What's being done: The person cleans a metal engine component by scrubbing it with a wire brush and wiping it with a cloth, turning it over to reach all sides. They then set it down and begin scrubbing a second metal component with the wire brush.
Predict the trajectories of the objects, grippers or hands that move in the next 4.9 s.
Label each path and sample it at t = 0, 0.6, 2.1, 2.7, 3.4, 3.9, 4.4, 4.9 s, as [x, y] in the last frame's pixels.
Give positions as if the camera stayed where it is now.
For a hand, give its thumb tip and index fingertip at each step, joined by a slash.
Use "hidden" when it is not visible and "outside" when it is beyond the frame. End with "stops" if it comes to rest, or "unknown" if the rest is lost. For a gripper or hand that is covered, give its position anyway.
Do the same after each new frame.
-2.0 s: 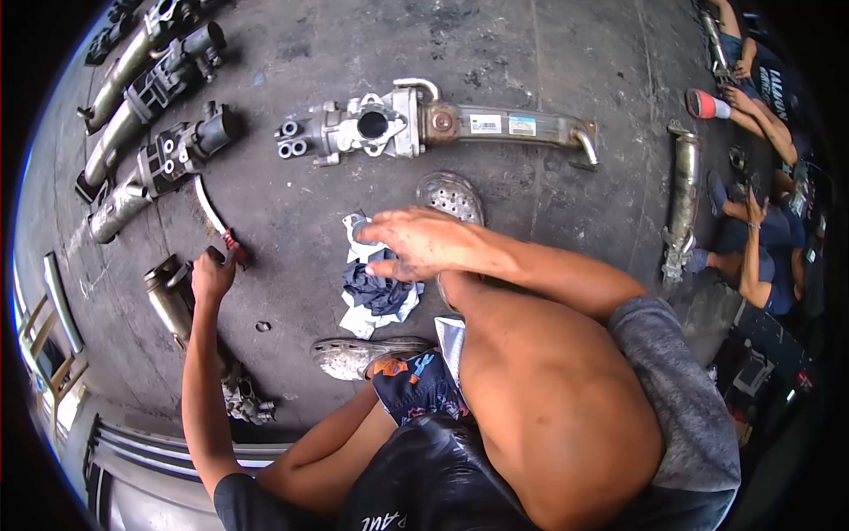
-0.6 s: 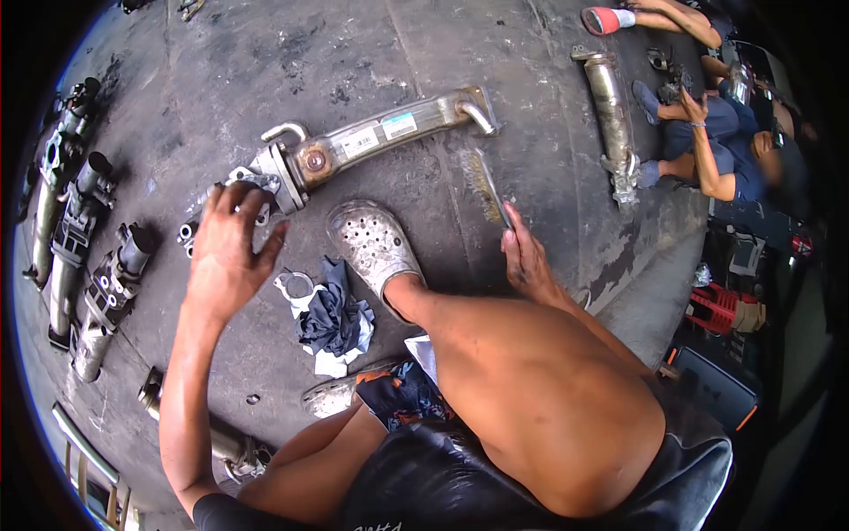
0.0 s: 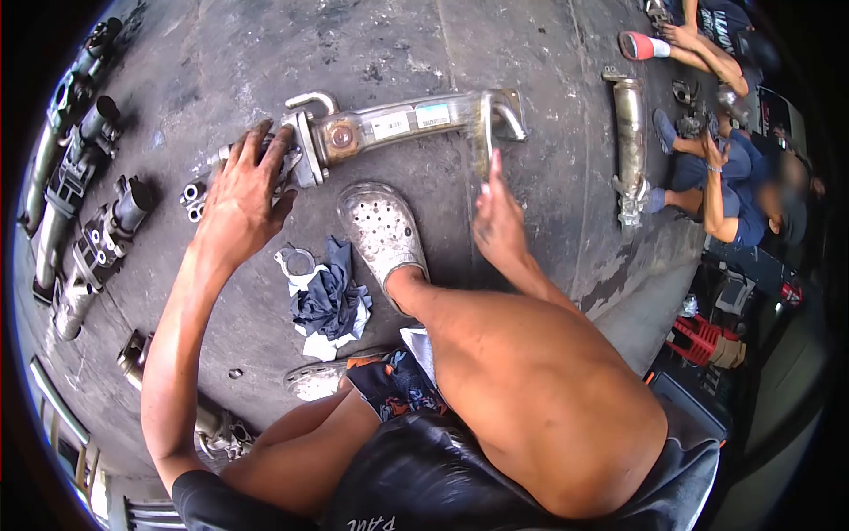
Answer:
wire brush with red handle: [488, 149] [493, 52] [496, 84] [484, 161] [464, 157] [481, 154] [482, 159] [450, 125]
right hand: [487, 187]/[500, 150] [490, 90]/[502, 53] [496, 122]/[513, 78] [504, 192]/[499, 165] [482, 184]/[477, 162] [493, 187]/[491, 165] [489, 188]/[488, 166] [480, 156]/[464, 122]

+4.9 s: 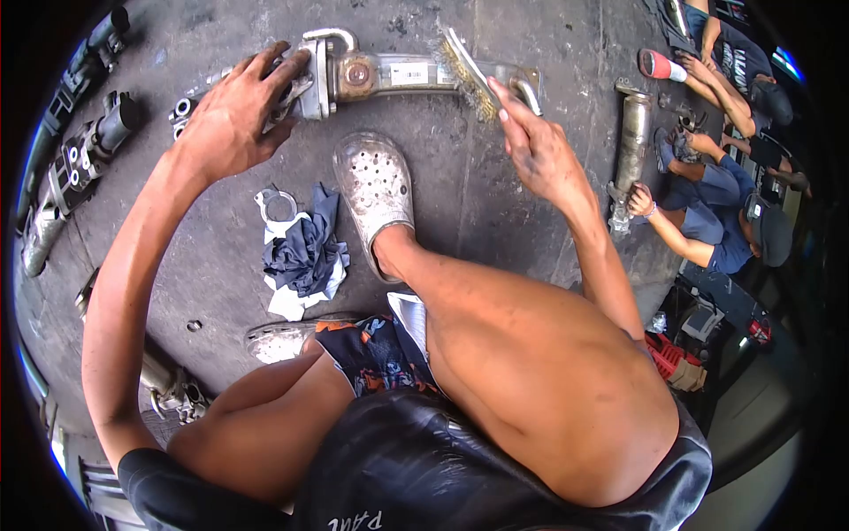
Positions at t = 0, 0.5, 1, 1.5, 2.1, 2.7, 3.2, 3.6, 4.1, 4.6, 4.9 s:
wire brush with red handle: [478, 82] [445, 29] [444, 46] [464, 28] [453, 39] [511, 43] [484, 45] [463, 46] [365, 45] [351, 18] [342, 13]
left hand: [273, 114]/[301, 49] [270, 122]/[295, 53] [267, 114]/[298, 51] [264, 115]/[296, 52] [261, 111]/[282, 34] [237, 135]/[236, 64] [248, 124]/[247, 48] [251, 117]/[248, 47] [256, 117]/[249, 53] [256, 117]/[238, 55] [258, 118]/[236, 56]
right hand: [502, 118]/[491, 82] [461, 50]/[452, 26] [462, 68]/[459, 33] [469, 56]/[470, 25] [463, 70]/[459, 45] [542, 47]/[555, 49] [514, 44]/[529, 44] [499, 45]/[518, 46] [400, 90]/[379, 51] [369, 34]/outside [367, 36]/[358, 3]

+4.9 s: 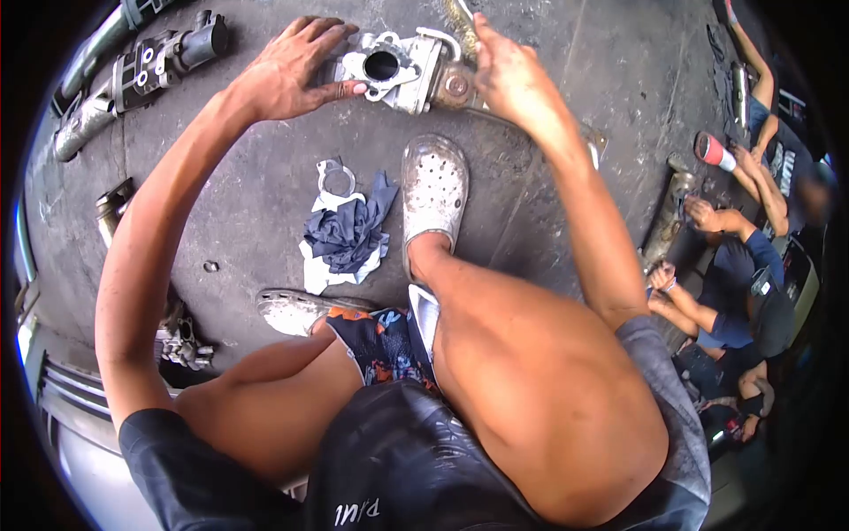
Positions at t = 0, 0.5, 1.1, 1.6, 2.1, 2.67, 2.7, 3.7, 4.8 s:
wire brush with red handle: [464, 24] [474, 71] [510, 68] [493, 49] [488, 105] [504, 105] [487, 112] stops
left hand: [356, 91]/[352, 24] [352, 88]/[345, 24] [356, 85]/[346, 22] [351, 92]/[345, 29] [356, 88]/[339, 22] [355, 87]/[340, 23] [355, 86]/[339, 23] [358, 88]/[340, 27] [350, 95]/[338, 40]
right hand: [482, 54]/[480, 20] [490, 112]/[494, 70] [502, 118]/[525, 71] [478, 91]/[512, 50] [484, 135]/[516, 88] [484, 125]/[520, 86] [477, 137]/[514, 95] [534, 145]/[504, 122] [532, 134]/[508, 113]

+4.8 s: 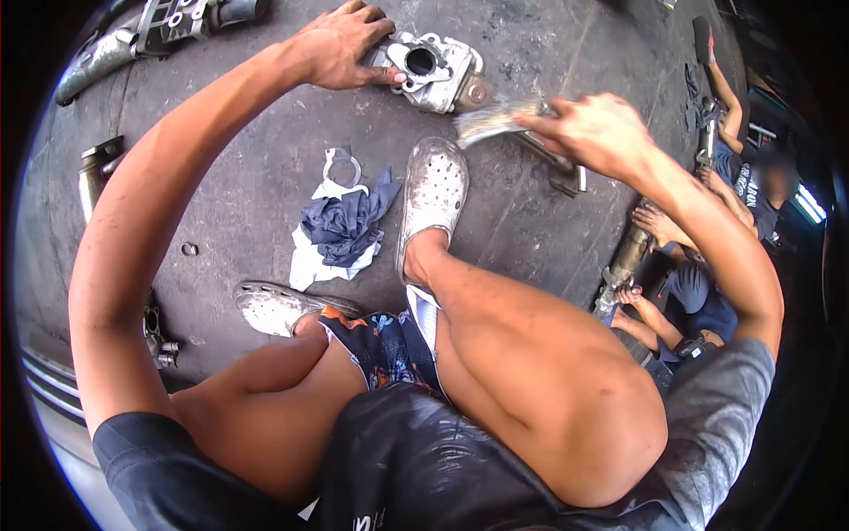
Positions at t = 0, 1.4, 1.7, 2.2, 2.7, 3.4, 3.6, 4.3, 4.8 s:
wire brush with red handle: [507, 121] [451, 125] [552, 146] [492, 104] [533, 97] [488, 119] [499, 114] [543, 89] [481, 123]
right hand: [548, 139]/[527, 120] [489, 128]/[472, 114] [586, 185]/[582, 160] [473, 146]/[516, 112] [504, 123]/[541, 101] [454, 143]/[505, 123] [469, 132]/[515, 122] [519, 106]/[552, 98] [436, 144]/[483, 131]

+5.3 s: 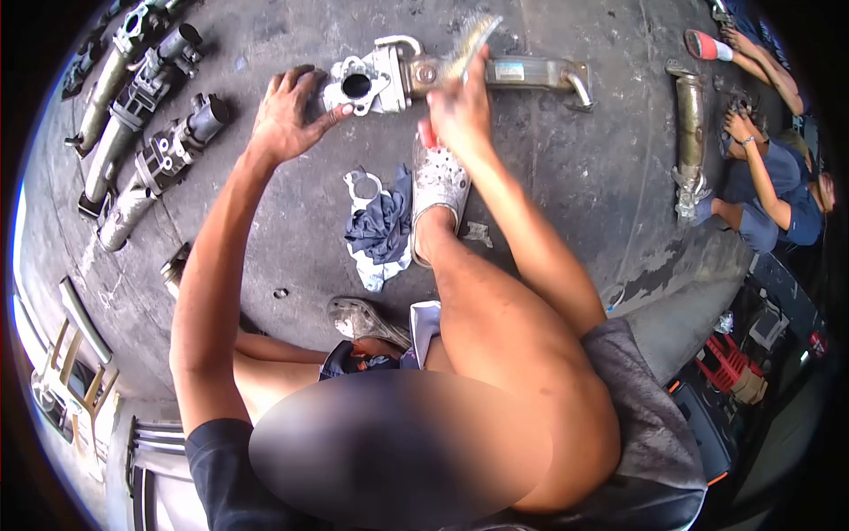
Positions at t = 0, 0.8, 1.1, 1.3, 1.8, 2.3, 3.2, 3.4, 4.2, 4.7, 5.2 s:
wire brush with red handle: [467, 56] [485, 92] [470, 65] [450, 39] [545, 105] [528, 94] [515, 90] [488, 91] [456, 94] [554, 160] [578, 105]
left hand: [346, 112]/[318, 74] [345, 113]/[318, 72] [345, 108]/[320, 70] [344, 112]/[322, 72] [347, 112]/[324, 71] [345, 112]/[321, 71] [342, 110]/[323, 72] [347, 111]/[323, 73] [345, 111]/[326, 72] [347, 112]/[331, 70] [345, 112]/[334, 67]
right hand: [442, 93]/[483, 61] [460, 127]/[494, 88] [441, 106]/[487, 63] [426, 81]/[464, 41] [581, 138]/[565, 112] [571, 105]/[534, 88] [559, 96]/[529, 83] [538, 95]/[508, 86] [510, 100]/[484, 88] [556, 202]/[567, 177] [546, 138]/[595, 114]

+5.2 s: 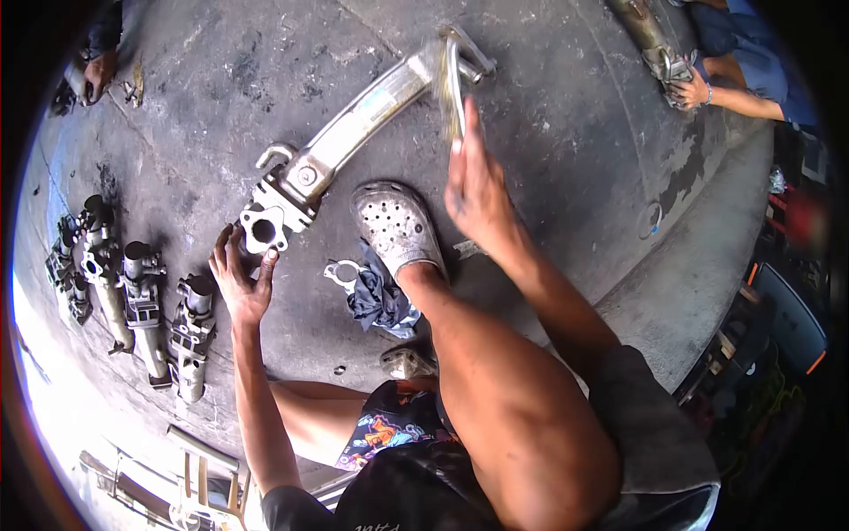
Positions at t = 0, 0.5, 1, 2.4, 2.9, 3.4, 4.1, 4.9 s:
wire brush with red handle: [454, 100] [455, 123] [459, 110] [378, 33] [396, 19] [515, 114] [428, 135] [428, 88]
right hand: [447, 158]/[475, 100] [479, 174]/[478, 129] [482, 145]/[479, 108] [401, 31]/[385, 24] [424, 17]/[389, 7] [520, 143]/[528, 111] [428, 160]/[441, 131] [417, 118]/[444, 84]

